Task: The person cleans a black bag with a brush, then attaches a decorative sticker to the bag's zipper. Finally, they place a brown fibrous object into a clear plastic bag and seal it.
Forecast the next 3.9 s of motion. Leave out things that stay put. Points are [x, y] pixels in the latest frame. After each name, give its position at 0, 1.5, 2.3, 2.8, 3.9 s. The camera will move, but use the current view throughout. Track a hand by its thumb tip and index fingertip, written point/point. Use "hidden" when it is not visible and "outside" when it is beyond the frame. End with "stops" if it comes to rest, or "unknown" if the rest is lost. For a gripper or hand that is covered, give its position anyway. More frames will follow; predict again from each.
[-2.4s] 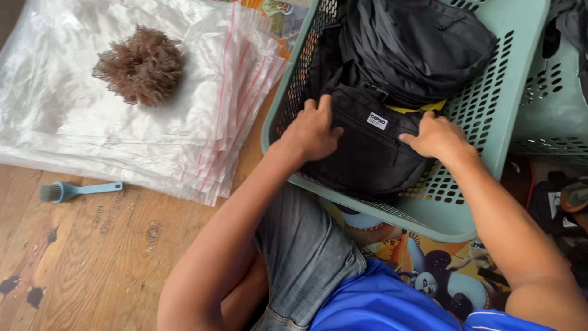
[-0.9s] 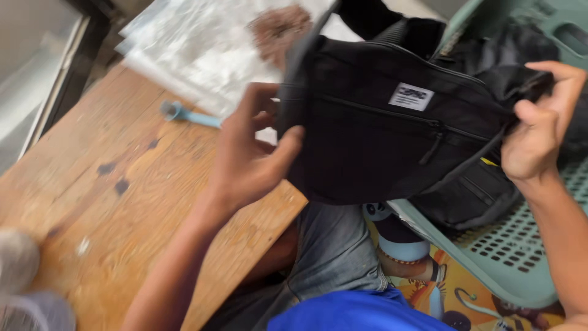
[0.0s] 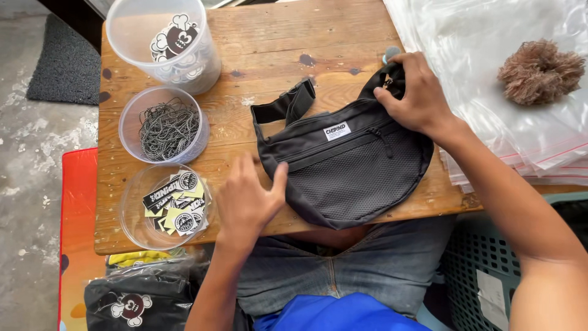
black waist bag with white label: [347, 165] [351, 179] [346, 175] [345, 166] [347, 169]
left hand: [285, 166]/[258, 167] [296, 149]/[297, 136] [311, 147]/[308, 122] [306, 139]/[318, 119] [308, 134]/[318, 124]
right hand: [379, 90]/[392, 61] [344, 132]/[353, 121] [334, 135]/[337, 120] [330, 125]/[338, 117] [341, 120]/[350, 105]

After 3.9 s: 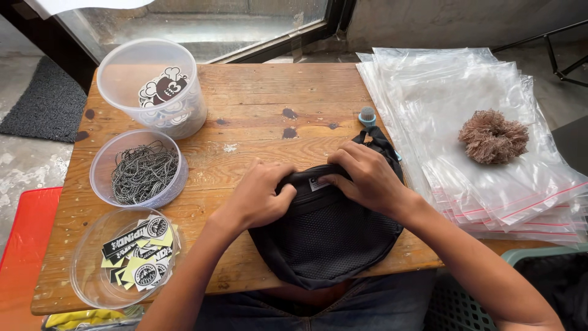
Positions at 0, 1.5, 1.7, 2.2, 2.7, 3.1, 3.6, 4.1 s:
black waist bag with white label: [326, 225] [322, 194] stops
small light blue brush: [375, 129] [375, 129] [375, 129] [375, 129] [375, 129] [379, 128] [349, 126] [371, 158]
left hand: [289, 189]/[299, 179] [298, 154]/[294, 140] [296, 154]/[292, 142] [297, 155]/[292, 144] [295, 163]/[295, 136] [295, 165]/[298, 158] [292, 164]/[289, 137] [285, 158]/[282, 134]
right hand: [321, 177]/[329, 163] [313, 162]/[316, 146] [314, 157]/[307, 139] [307, 153]/[306, 158] [325, 135]/[330, 133] [359, 123]/[377, 126] [331, 140]/[338, 122] [374, 168]/[367, 160]

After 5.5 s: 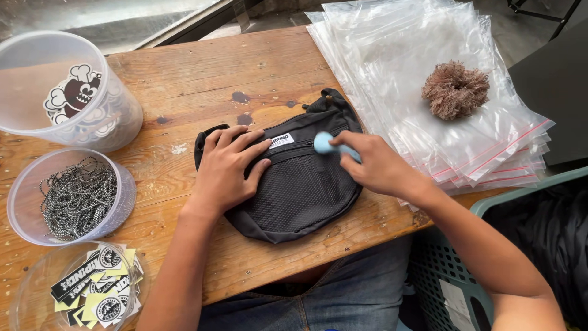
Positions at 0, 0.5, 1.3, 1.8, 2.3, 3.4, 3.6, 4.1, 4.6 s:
small light blue brush: [343, 150] [358, 183] [350, 144] [357, 131] [358, 141] [283, 163] [208, 166] [288, 126] [302, 135]
left hand: [267, 161]/[270, 145] [268, 162]/[273, 144] [267, 163]/[271, 146] [245, 151]/[248, 140] [241, 160]/[242, 144] [205, 144]/[200, 111] [208, 144]/[211, 120] [208, 145]/[211, 122] [209, 145]/[213, 124]
right hand: [343, 155]/[334, 148] [357, 184]/[340, 187] [353, 150]/[340, 140] [356, 161]/[341, 149] [366, 151]/[359, 134] [312, 167]/[296, 151] [257, 166]/[237, 152] [314, 133]/[301, 119] [318, 145]/[302, 133]

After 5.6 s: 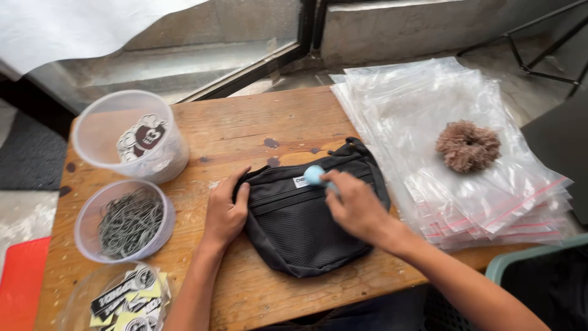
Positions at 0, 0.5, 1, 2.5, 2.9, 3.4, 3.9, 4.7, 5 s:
small light blue brush: [328, 184] [273, 198] [332, 227] [388, 228] [386, 234] [393, 230] [383, 205] [360, 249] [402, 220]
left hand: [246, 184]/[251, 166] [248, 186]/[249, 169] [244, 183]/[245, 168] [281, 287]/[282, 267] [282, 257]/[277, 259] [280, 250]/[276, 252] [291, 259]/[287, 260] [288, 253]/[284, 265] [286, 251]/[282, 265]
right hand: [330, 192]/[321, 181] [275, 206]/[264, 199] [340, 238]/[322, 229] [380, 248]/[385, 232] [376, 236]/[385, 234] [378, 235]/[391, 234] [370, 208]/[384, 213] [368, 260]/[354, 247] [402, 234]/[397, 221]

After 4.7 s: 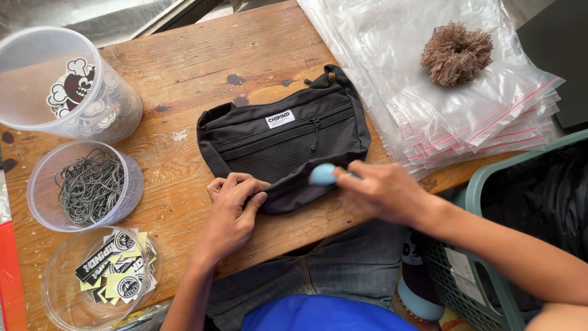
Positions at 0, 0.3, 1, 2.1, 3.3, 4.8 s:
black waist bag with white label: [287, 147] [284, 149] [286, 148] [294, 79] [277, 150] [289, 149]
small light blue brush: [342, 177] [384, 142] [356, 171] [385, 91] [301, 188] [251, 170]
left hand: [266, 191]/[264, 204] [264, 189]/[262, 204] [263, 189]/[261, 204] [250, 152]/[270, 123] [234, 209]/[230, 202] [240, 206]/[229, 193]
right hand: [350, 188]/[336, 177] [384, 156]/[378, 144] [363, 186]/[350, 167] [375, 97]/[399, 83] [298, 201]/[291, 185] [259, 179]/[246, 167]

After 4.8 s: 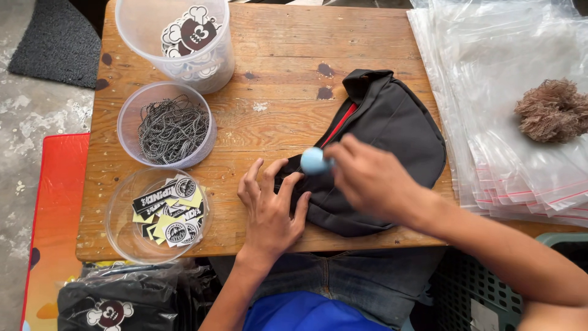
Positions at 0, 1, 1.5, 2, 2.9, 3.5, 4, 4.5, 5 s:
black waist bag with white label: [375, 154] [371, 158] [371, 158] [375, 158] [375, 159] [374, 163] [383, 165] [379, 159] [379, 163]
small light blue brush: [333, 163] [382, 119] [399, 124] [443, 81] [375, 216] [405, 175] [398, 206] [452, 188] [436, 177]
left hand: [306, 193]/[300, 177] [306, 194]/[313, 170] [306, 194]/[312, 169] [306, 196]/[313, 170] [302, 195]/[310, 167] [304, 196]/[312, 167] [314, 198]/[324, 166] [350, 210]/[362, 177] [352, 212]/[352, 175]
right hand: [338, 174]/[329, 158] [384, 126]/[388, 126] [406, 133]/[395, 124] [439, 87]/[435, 79] [374, 222]/[366, 217] [401, 179]/[400, 175] [397, 211]/[390, 200] [451, 198]/[454, 195] [436, 186]/[436, 178]

